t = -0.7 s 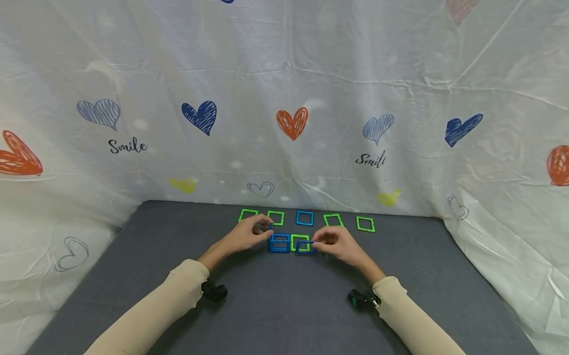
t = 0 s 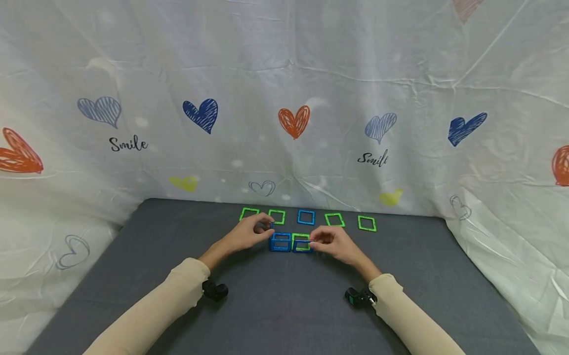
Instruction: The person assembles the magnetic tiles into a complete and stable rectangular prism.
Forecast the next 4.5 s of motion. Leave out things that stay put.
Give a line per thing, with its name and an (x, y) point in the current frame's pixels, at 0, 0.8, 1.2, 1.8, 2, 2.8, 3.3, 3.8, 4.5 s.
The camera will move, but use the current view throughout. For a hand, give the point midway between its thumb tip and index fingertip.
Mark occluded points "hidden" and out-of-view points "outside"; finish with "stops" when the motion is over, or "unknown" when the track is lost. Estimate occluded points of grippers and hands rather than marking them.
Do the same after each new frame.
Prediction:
dark blue and orange square magnetic tile: (303, 246) (303, 246) (302, 247) (302, 247) (302, 247) (296, 256) (287, 263) (278, 261) (277, 262)
left hand: (273, 227) (272, 227) (263, 228) (265, 244) (268, 245) (271, 239) (277, 233) (280, 231) (266, 261)
right hand: (308, 244) (306, 245) (315, 246) (307, 240) (306, 240) (311, 256) (311, 272) (302, 280) (301, 238)

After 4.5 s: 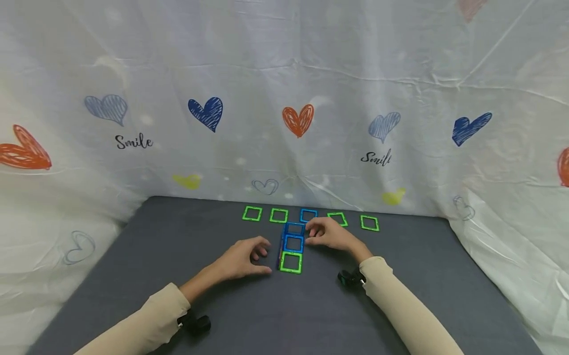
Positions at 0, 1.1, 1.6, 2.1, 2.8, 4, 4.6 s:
dark blue and orange square magnetic tile: (280, 260) (286, 248) (295, 242) (299, 240) (305, 237) stops
partly built magnetic tile box: (293, 248) (302, 252) (308, 251) (312, 250) (316, 248) stops
left hand: (269, 259) (277, 253) (283, 244) (287, 240) (294, 239) (269, 244) (244, 240)
right hand: (303, 237) (321, 254) (332, 263) stops

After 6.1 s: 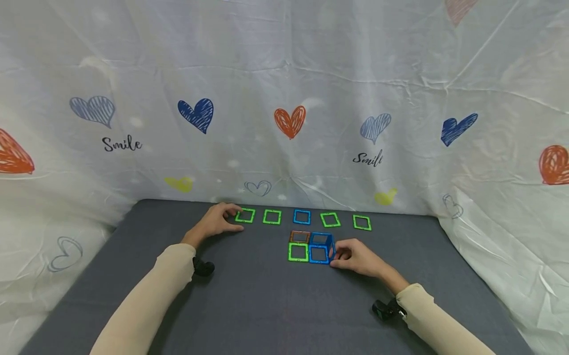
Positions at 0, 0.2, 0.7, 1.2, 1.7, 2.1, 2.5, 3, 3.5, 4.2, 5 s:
green square magnetic tile: (244, 215) (244, 215) (245, 216) (244, 218) (237, 221) (231, 227) (232, 231) (236, 228) (245, 231) (260, 248) (283, 255)
left hand: (241, 220) (241, 220) (241, 223) (240, 225) (232, 229) (226, 235) (227, 237) (230, 236) (239, 237) (255, 244) (278, 252)

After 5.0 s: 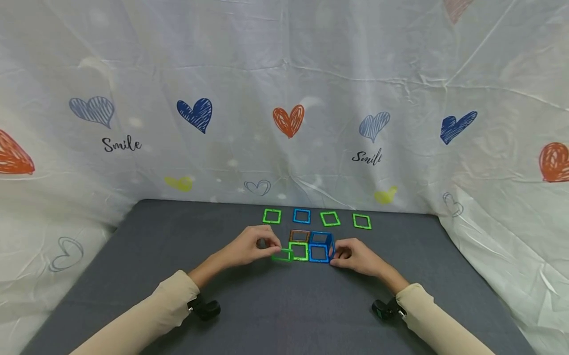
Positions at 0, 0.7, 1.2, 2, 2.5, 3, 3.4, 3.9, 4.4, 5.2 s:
green square magnetic tile: (282, 254) (297, 257) (306, 258) (317, 260) (323, 261) stops
left hand: (278, 251) (293, 254) (303, 254) (315, 255) (321, 257) (320, 256) (319, 256) stops

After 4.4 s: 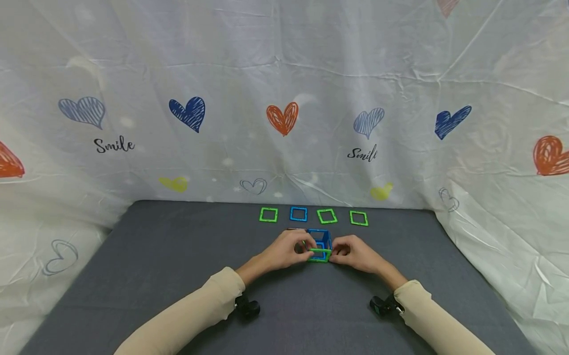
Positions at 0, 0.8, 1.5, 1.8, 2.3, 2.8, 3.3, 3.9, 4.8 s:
left hand: (313, 253) (312, 254) (292, 253) (275, 253) (247, 246) (243, 240) (250, 231) (262, 221) (264, 221)

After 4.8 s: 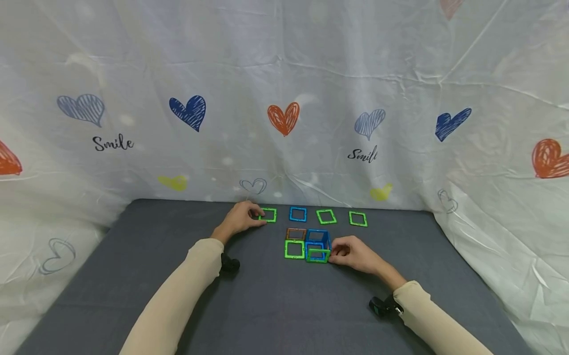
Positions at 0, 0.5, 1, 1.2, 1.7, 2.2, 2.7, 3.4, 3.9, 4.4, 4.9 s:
green square magnetic tile: (268, 215) (267, 215) (266, 216) (264, 215) (262, 219) (258, 224) (254, 228) (253, 232) (258, 238) (261, 243) (266, 251)
left hand: (264, 221) (263, 222) (262, 223) (260, 222) (257, 226) (254, 231) (248, 235) (247, 235) (251, 234) (255, 238) (260, 245)

